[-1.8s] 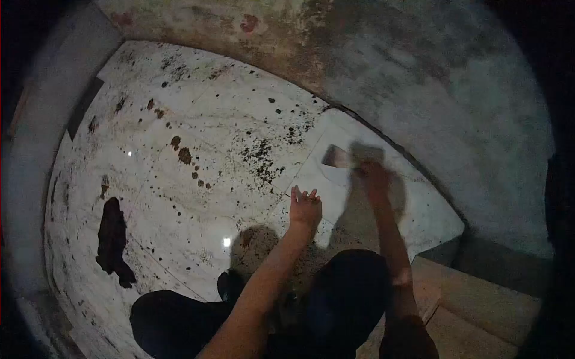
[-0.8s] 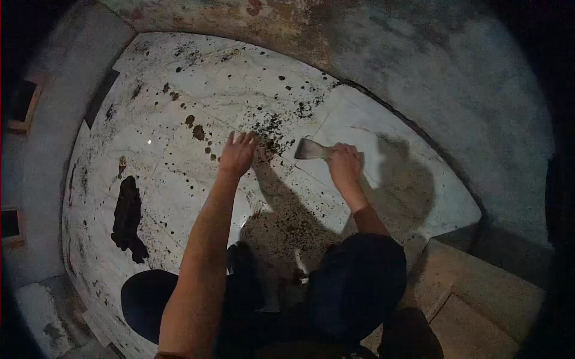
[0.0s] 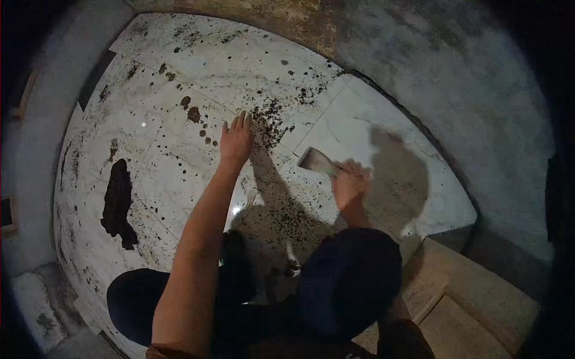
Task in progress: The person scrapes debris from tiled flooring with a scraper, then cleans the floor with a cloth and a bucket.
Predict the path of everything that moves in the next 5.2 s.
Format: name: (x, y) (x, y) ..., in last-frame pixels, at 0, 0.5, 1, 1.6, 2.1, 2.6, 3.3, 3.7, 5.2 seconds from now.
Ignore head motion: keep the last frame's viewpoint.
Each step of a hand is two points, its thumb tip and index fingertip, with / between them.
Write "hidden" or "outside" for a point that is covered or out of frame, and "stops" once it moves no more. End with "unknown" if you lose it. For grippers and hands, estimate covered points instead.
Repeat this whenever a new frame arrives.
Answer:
metal scraper with green handle: (323, 165) (320, 155) (343, 144) (415, 217) (415, 212) (396, 212) (353, 177) (391, 228) (349, 135)
left hand: (249, 132)/(246, 115) (249, 137)/(250, 116) (266, 144)/(269, 123) (300, 167)/(312, 146) (328, 151)/(340, 133) (328, 152)/(340, 135) (296, 128)/(311, 110) (296, 141)/(306, 127) (341, 203)/(353, 193)
right hand: (337, 176)/(337, 169) (335, 164)/(335, 158) (352, 153)/(354, 145) (421, 227)/(423, 225) (416, 229)/(420, 225) (399, 230)/(403, 222) (363, 191)/(366, 182) (399, 240)/(402, 235) (363, 147)/(367, 141)

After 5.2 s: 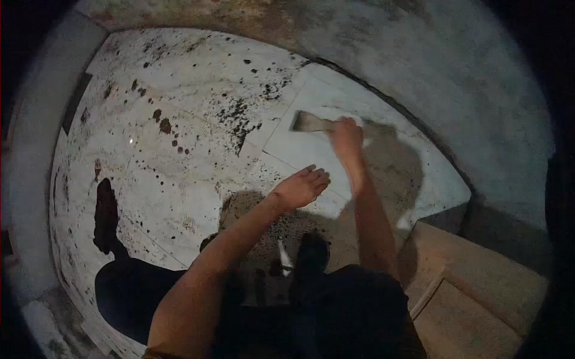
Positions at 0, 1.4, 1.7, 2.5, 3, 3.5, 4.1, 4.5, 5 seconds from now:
metal scraper with green handle: (317, 124) (319, 109) (407, 136) (296, 104) (340, 89) (423, 156) (417, 144) (408, 156) (378, 223)
left hand: (316, 196)/(327, 184) (298, 173)/(301, 154) (294, 176)/(301, 154) stops
right hand: (334, 135)/(337, 128) (336, 117)/(340, 112) (413, 147)/(415, 142) (313, 112)/(313, 102) (354, 102)/(357, 101) (431, 170)/(435, 165) (418, 156)/(420, 160) (408, 170)/(409, 169) (378, 236)/(382, 234)

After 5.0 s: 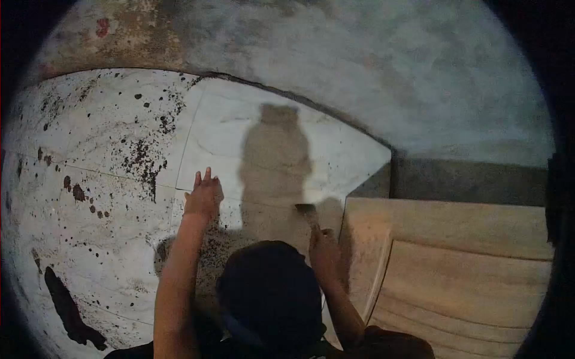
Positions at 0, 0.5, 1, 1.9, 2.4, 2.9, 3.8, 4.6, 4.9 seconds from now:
metal scraper with green handle: (311, 218) (331, 229) (369, 170) (349, 166) (378, 168) (300, 130) (375, 154) (330, 125) (307, 124)
left hand: (213, 201)/(215, 177) (212, 201)/(214, 177) (210, 202)/(213, 181) (206, 200)/(211, 181) (138, 191)/(134, 182) (258, 209)/(261, 190) (237, 204)/(238, 183) stops
right hand: (315, 231)/(318, 226) (337, 243)/(342, 230) (386, 165)/(385, 161) (356, 170)/(355, 170) (377, 169)/(382, 167) (323, 142)/(323, 136) (379, 161)/(382, 160) (340, 136)/(338, 132) (321, 133)/(320, 129)

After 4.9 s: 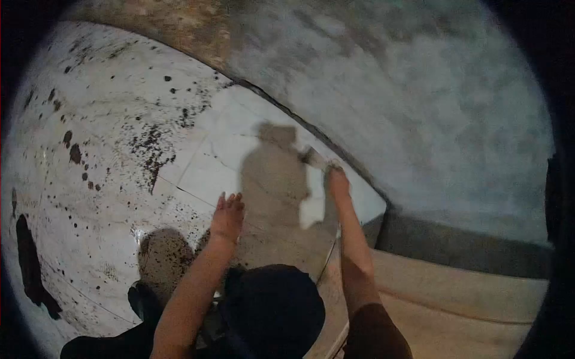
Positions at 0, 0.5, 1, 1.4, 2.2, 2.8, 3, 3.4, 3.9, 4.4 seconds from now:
metal scraper with green handle: (319, 161) (292, 143) (336, 162) (334, 159) (303, 134) (237, 97) (309, 142) (233, 143) (327, 200) (233, 173)
left hand: (233, 219)/(239, 199) (233, 221)/(240, 203) (238, 219)/(239, 203) (236, 222)/(238, 203) (246, 221)/(239, 202) (247, 219)/(239, 201) (243, 219)/(238, 206) (246, 220)/(240, 203) (136, 185)/(133, 183) (138, 196)/(139, 186)
right hand: (330, 173)/(330, 169) (320, 160)/(320, 156) (345, 175)/(345, 173) (346, 169)/(347, 168) (319, 144)/(320, 143) (258, 111)/(259, 111) (325, 154)/(326, 149) (255, 155)/(255, 150) (339, 208)/(339, 203) (251, 182)/(251, 172)

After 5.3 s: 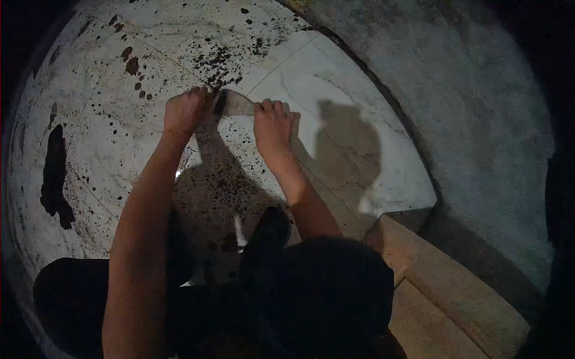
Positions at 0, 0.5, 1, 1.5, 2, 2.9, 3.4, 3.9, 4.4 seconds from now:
metal scraper with green handle: (241, 105) (298, 147) (366, 174) (382, 163) (245, 72) (395, 145) (330, 68) (310, 58) (411, 169)
left hand: (207, 97)/(201, 94) (181, 97)/(180, 90) (214, 95)/(211, 91) (211, 92)/(205, 87) (284, 171)/(292, 156) (298, 143)/(298, 120) (289, 135)/(292, 120) (283, 139)/(294, 122) (280, 143)/(290, 122)
right hand: (274, 121)/(274, 113) (319, 163)/(319, 156) (373, 188)/(375, 181) (388, 176)/(389, 169) (281, 83)/(279, 75) (401, 161)/(402, 155) (352, 89)/(351, 81) (330, 73)/(331, 69) (415, 183)/(416, 178)

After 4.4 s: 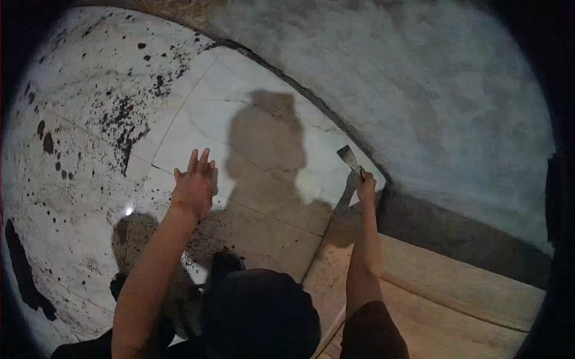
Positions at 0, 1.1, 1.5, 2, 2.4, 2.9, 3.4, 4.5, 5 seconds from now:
metal scraper with green handle: (352, 162) (284, 91) (203, 46) (213, 108) (300, 166) (267, 155) (249, 152) (219, 130) (247, 175)
left hand: (205, 190)/(209, 164) (210, 202)/(207, 168) (213, 200)/(209, 162) (205, 191)/(207, 163) (198, 190)/(203, 168) (140, 170)/(137, 162) (217, 203)/(213, 182) (211, 207)/(207, 187) unknown
right hand: (359, 174)/(359, 169) (300, 104)/(301, 97) (234, 58)/(239, 52) (251, 124)/(251, 111) (308, 173)/(308, 165) (280, 165)/(279, 154) (262, 158)/(266, 153) (237, 146)/(242, 135) (225, 174)/(227, 160)

